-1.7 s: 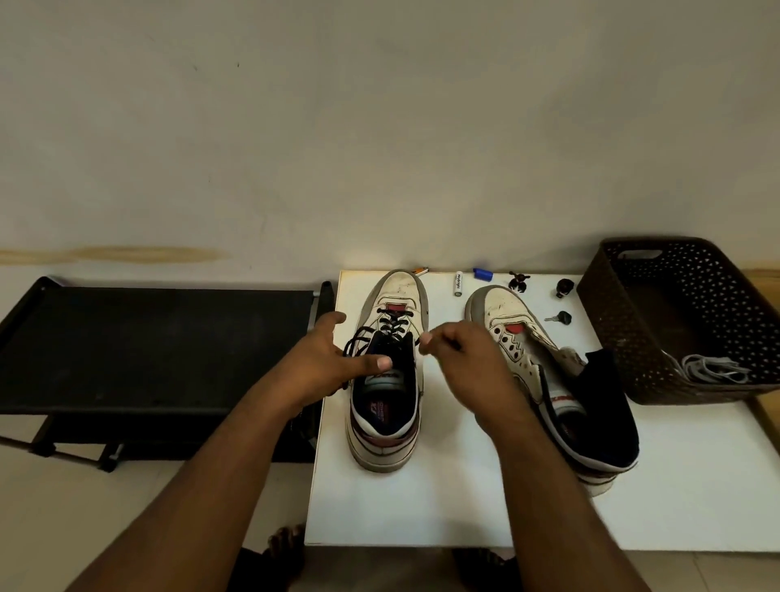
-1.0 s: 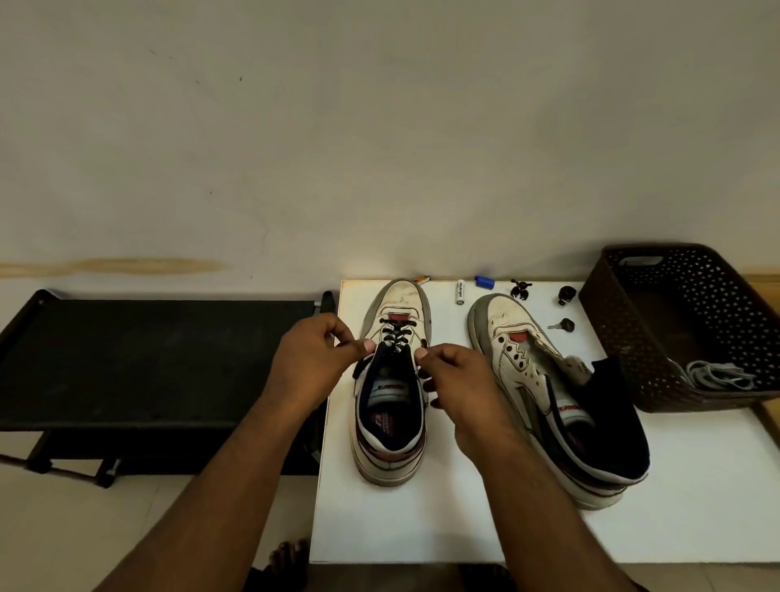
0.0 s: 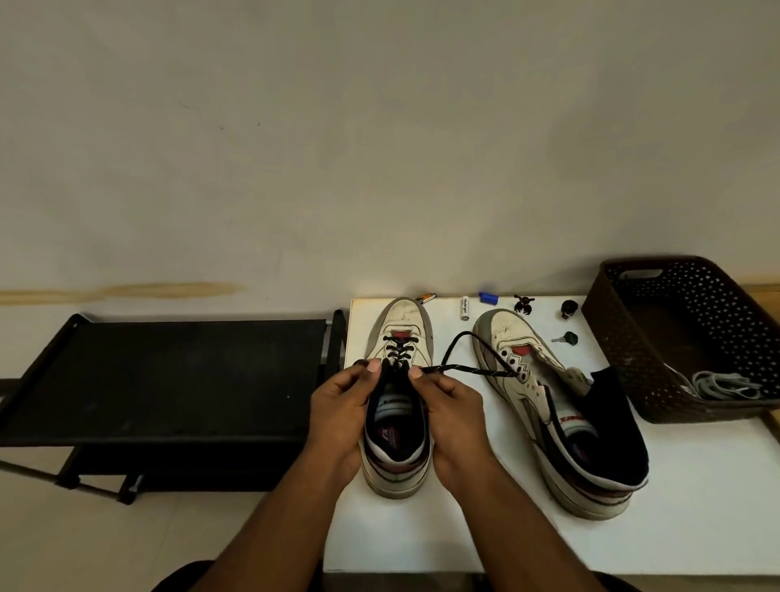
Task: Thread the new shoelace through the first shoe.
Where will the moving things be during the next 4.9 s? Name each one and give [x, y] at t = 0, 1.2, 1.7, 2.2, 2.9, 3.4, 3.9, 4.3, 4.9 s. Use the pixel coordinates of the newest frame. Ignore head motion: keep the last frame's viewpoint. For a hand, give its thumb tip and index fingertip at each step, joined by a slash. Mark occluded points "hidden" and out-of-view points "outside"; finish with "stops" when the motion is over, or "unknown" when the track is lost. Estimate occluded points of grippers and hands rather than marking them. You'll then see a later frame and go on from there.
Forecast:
black shoelace: [401, 355] [400, 357] [399, 365] [374, 357] [347, 220] [404, 224] [401, 216] [411, 201] [405, 251]
left hand: [380, 365]/[386, 368] [367, 382]/[382, 379] [328, 310]/[338, 311] [243, 60]/[277, 77] unknown
right hand: [410, 373]/[405, 377] [426, 380]/[409, 375] [441, 329]/[429, 335] [428, 123]/[400, 141] outside unknown

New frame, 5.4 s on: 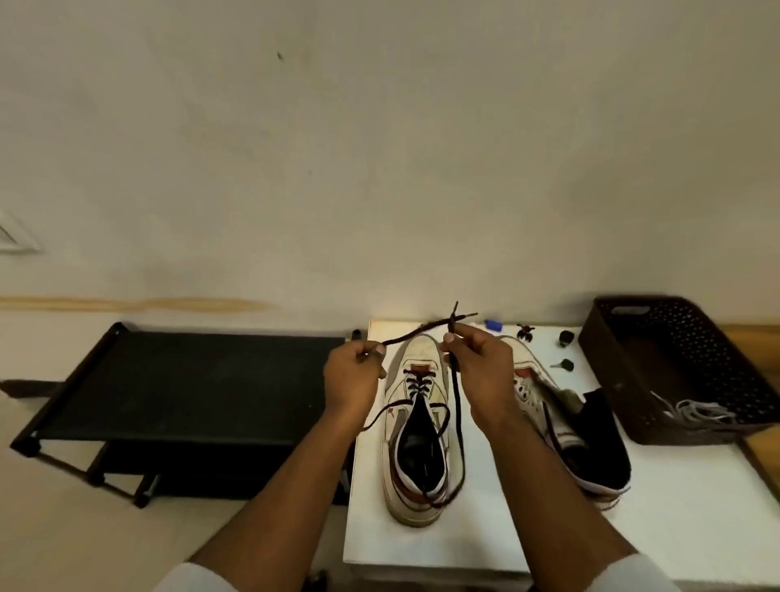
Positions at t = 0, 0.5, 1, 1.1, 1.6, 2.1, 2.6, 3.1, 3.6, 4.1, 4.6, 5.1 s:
left hand: [380, 349]/[386, 352] [409, 354]/[416, 357] [400, 358]/[402, 340] [418, 362]/[412, 342] [228, 350]/[217, 362] [382, 389]/[386, 393] [398, 371]/[394, 361] [394, 385]/[401, 363] [391, 404]/[403, 398] [446, 413]/[447, 400] [427, 414]/[428, 382] [414, 383]/[417, 361]
right hand: [448, 336]/[445, 331] [422, 359]/[423, 352] [425, 355]/[419, 361] [423, 352]/[416, 359] [481, 361]/[477, 351] [439, 403]/[428, 390] [503, 329]/[515, 331] [432, 348]/[417, 380] [469, 312]/[462, 328] [464, 320]/[456, 331] [428, 386]/[418, 379] [429, 356]/[411, 359]

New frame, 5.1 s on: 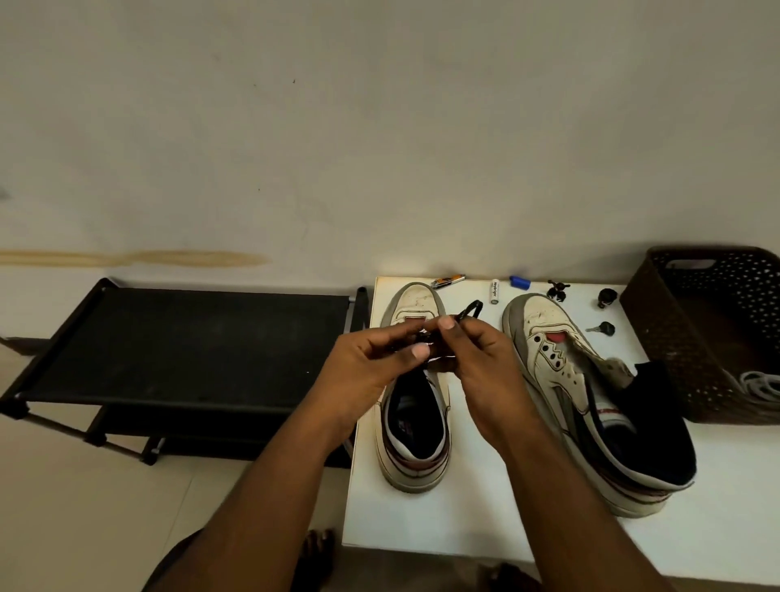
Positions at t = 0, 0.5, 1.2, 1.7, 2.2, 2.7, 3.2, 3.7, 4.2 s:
black shoelace: [429, 337] [433, 328] [416, 350] [418, 347] [417, 347] [418, 351] [419, 351] [437, 360] [530, 174]
left hand: [424, 350]/[429, 323] [421, 352]/[419, 342] [367, 341]/[371, 368] [402, 357]/[402, 353] [380, 353]/[401, 382] [385, 356]/[392, 357] [374, 356]/[377, 356] [354, 214]/[370, 223] unknown
right hand: [444, 317]/[421, 321] [478, 231]/[459, 241] [429, 340]/[418, 347] [439, 347]/[425, 352] [438, 344]/[424, 348] [448, 347]/[425, 360] [459, 346]/[441, 349] [542, 145]/[514, 151] unknown

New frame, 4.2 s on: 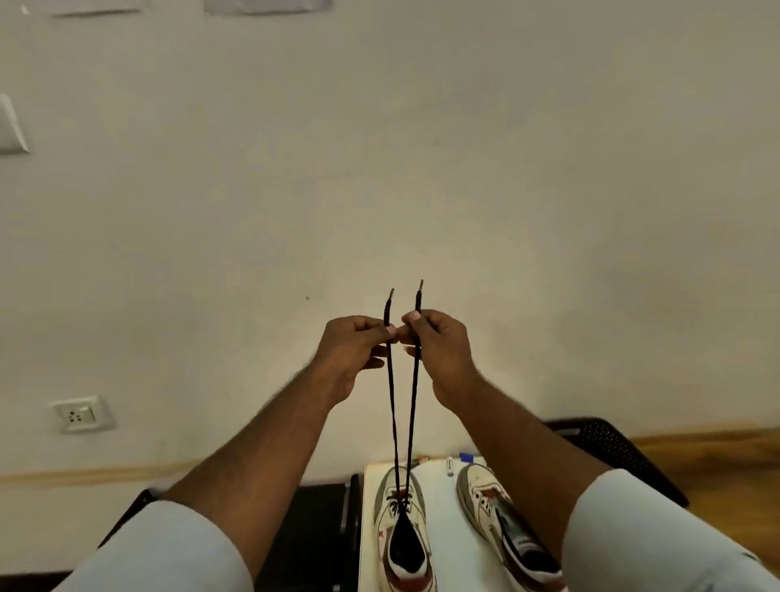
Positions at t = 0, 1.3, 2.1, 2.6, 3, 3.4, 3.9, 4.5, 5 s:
black shoelace: [403, 415] [375, 412] [406, 507] [403, 496] [403, 504] [401, 512] stops
left hand: [393, 331]/[392, 334] [344, 314]/[343, 312] [402, 484]/[401, 466] [383, 475]/[387, 476] [383, 467]/[385, 469] [368, 478]/[374, 476] [386, 482]/[375, 471] [397, 479]/[397, 468] [386, 469]/[380, 473]
right hand: [415, 315]/[402, 321] [391, 490]/[386, 504] [402, 473]/[404, 480] [416, 462]/[420, 467] [426, 458]/[424, 459] [415, 478]/[409, 470] [398, 485]/[400, 472] [398, 489]/[402, 483] [397, 489]/[386, 488]

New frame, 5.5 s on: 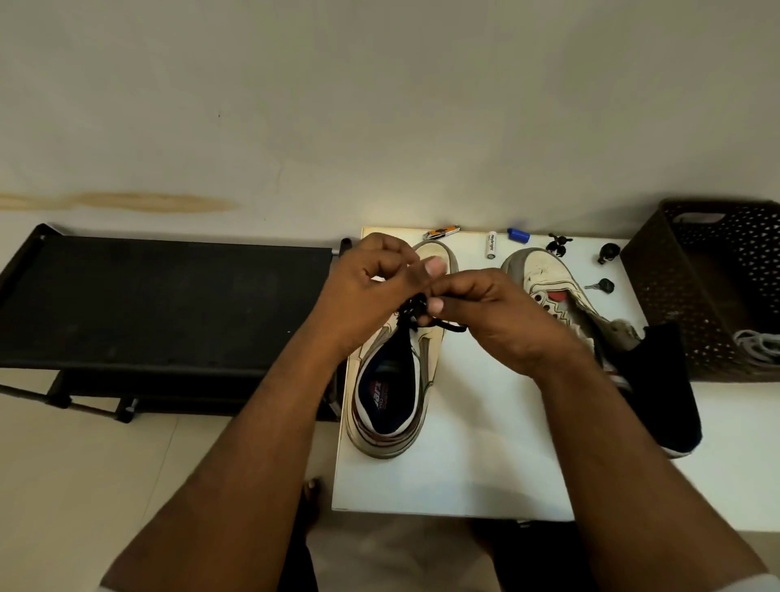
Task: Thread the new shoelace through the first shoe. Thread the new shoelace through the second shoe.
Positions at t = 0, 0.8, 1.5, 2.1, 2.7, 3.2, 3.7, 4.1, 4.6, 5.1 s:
white and grey sneaker: [397, 356] [397, 356] [397, 356] [397, 356] [429, 340] [438, 368] stops
white and grey sneaker: [606, 344] [606, 344] [606, 344] [606, 344] [592, 370] [533, 392] [541, 405] stops
black shoelace: [418, 310] [408, 311] [406, 309] [402, 308] [410, 318] stops
black shoelace: hidden hidden hidden hidden hidden hidden hidden hidden [741, 198] [511, 265]
left hand: [449, 264]/[430, 297] [358, 344]/[337, 359] [333, 304]/[323, 306] [344, 325]/[332, 334] [486, 407]/[503, 350] [544, 393]/[542, 376] [618, 343]/[599, 296] [590, 346]/[581, 303] [636, 327]/[610, 285] [502, 302]/[506, 285]
right hand: [424, 306]/[406, 301] [469, 299]/[463, 306] [471, 301]/[482, 320] [456, 310]/[462, 287] [645, 383]/[692, 320] [580, 454]/[587, 388] [728, 280]/[697, 252] [662, 254]/[649, 243] [762, 206]/[739, 184] [524, 276]/[527, 236]

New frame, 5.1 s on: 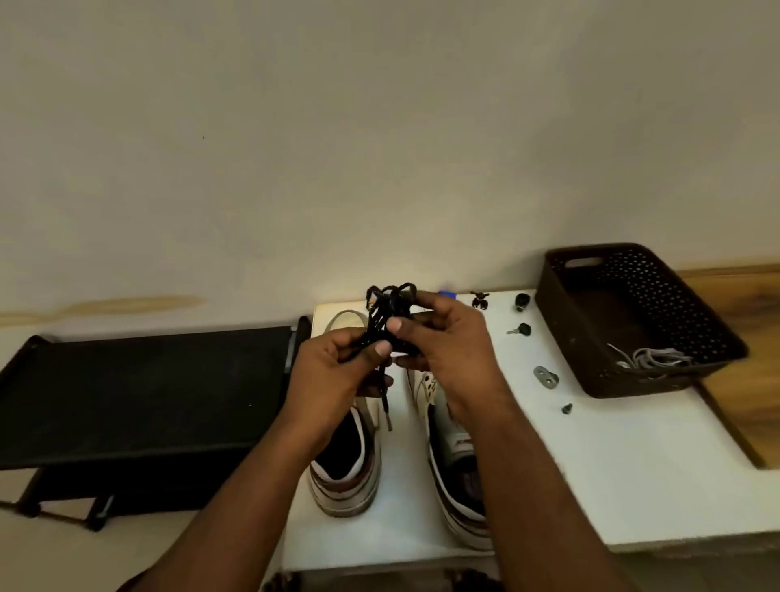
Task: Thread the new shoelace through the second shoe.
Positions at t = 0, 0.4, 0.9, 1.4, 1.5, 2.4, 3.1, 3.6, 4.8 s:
white and grey sneaker: [453, 458] [453, 458] [453, 458] [453, 458] [453, 458] [453, 458] [453, 458] [472, 440] [465, 452]
black shoelace: [386, 317] [352, 276] [390, 323] [401, 301] [410, 308] [407, 312] [392, 314] [393, 331] [404, 331]
left hand: [385, 346]/[389, 333] [283, 292]/[287, 287] [374, 283]/[393, 290] [275, 267]/[297, 273] [303, 280]/[314, 278] [413, 339]/[412, 350] [424, 321]/[429, 333] [389, 361]/[401, 359] [419, 366]/[415, 359]
right hand: [392, 324]/[395, 294] [479, 276]/[477, 270] [420, 338]/[435, 261] [500, 269]/[496, 268] [519, 257]/[513, 261] [430, 287]/[431, 296] [416, 333]/[413, 346] [453, 396]/[436, 369] [430, 394]/[431, 381]

